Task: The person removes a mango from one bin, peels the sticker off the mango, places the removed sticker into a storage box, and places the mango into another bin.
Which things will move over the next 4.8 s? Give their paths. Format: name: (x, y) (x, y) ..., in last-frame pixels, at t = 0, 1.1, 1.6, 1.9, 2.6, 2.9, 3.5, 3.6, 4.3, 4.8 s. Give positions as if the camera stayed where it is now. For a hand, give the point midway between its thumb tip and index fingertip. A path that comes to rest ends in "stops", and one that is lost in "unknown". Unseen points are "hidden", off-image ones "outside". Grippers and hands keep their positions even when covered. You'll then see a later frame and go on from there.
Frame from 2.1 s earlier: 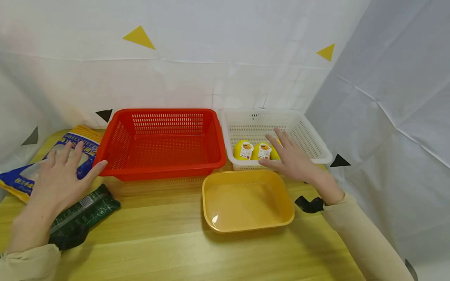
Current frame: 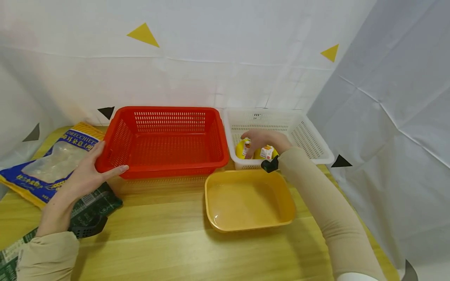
white fruit label sticker: (247, 146) hidden hidden hidden hidden hidden hidden hidden (243, 139) (243, 137)
right hand: (247, 149) (244, 153) (243, 150) (243, 152) (243, 153) (243, 152) (244, 152) (244, 152) (241, 143) (241, 140)

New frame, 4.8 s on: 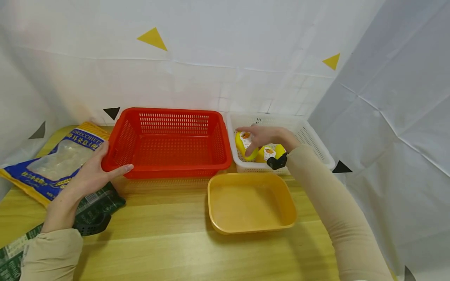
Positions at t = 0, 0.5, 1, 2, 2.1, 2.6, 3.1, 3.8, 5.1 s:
yellow mango: (245, 145) (246, 143) (245, 143) (224, 161) (221, 166) (208, 181) (197, 196) (178, 211) (176, 211)
white fruit label sticker: (246, 140) (248, 137) (247, 138) (229, 157) (227, 161) (213, 175) (203, 191) (183, 205) (177, 208)
right hand: (244, 143) (244, 139) (242, 140) (223, 159) (220, 162) (207, 177) (195, 192) (176, 207) (178, 210)

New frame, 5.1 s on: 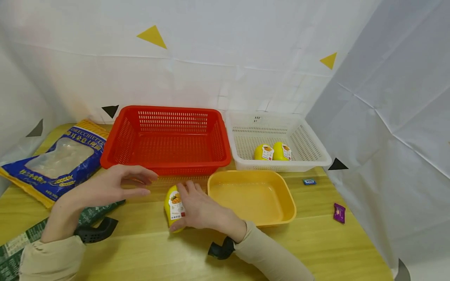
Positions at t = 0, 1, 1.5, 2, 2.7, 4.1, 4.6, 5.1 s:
white fruit label sticker: (176, 205) (180, 204) (182, 203) (181, 205) (181, 205) (186, 191) (190, 189) (200, 187)
left hand: (158, 187) (182, 196) stops
right hand: (177, 208) (182, 207) (188, 198) (187, 195) (186, 195) (194, 182) (196, 186) (205, 186)

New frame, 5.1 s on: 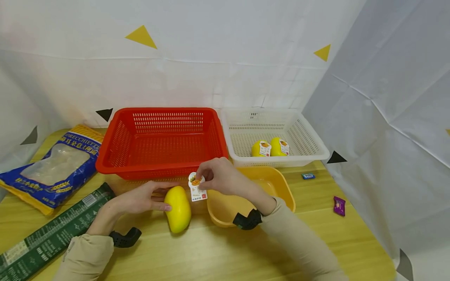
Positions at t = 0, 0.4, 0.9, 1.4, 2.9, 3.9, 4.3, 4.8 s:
white fruit label sticker: (198, 187) (205, 183) (216, 184) (222, 188) (221, 195) stops
right hand: (203, 186) (211, 183) (221, 186) (228, 189) (226, 197) (231, 193) (232, 190) (226, 195)

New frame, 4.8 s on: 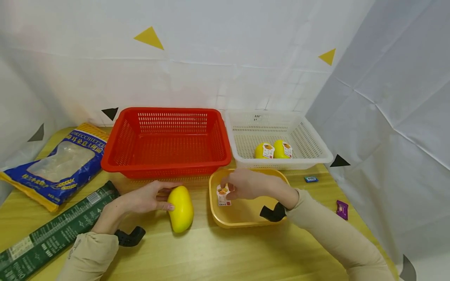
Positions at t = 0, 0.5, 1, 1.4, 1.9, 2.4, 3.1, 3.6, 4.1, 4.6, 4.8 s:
left hand: (184, 196) (184, 196) (184, 196) (184, 196) (185, 196) (183, 195) (163, 188) (140, 172) (116, 148) (120, 150) (121, 150)
right hand: (229, 196) (212, 192) (195, 188) (189, 191) (185, 199) (183, 202) (183, 202) (183, 203) (179, 202) stops

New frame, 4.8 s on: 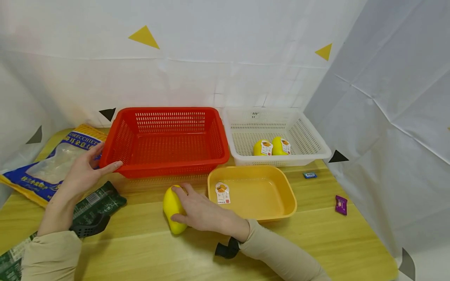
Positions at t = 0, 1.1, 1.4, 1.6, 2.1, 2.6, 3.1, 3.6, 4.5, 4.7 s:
yellow mango: (175, 209) (174, 211) (173, 212) (173, 212) (174, 207) (172, 201) (166, 193) (160, 181) (155, 157) (154, 153)
right hand: (176, 202) (174, 204) (174, 205) (174, 204) (175, 201) (173, 194) (169, 185) (165, 169) (162, 144) (161, 139)

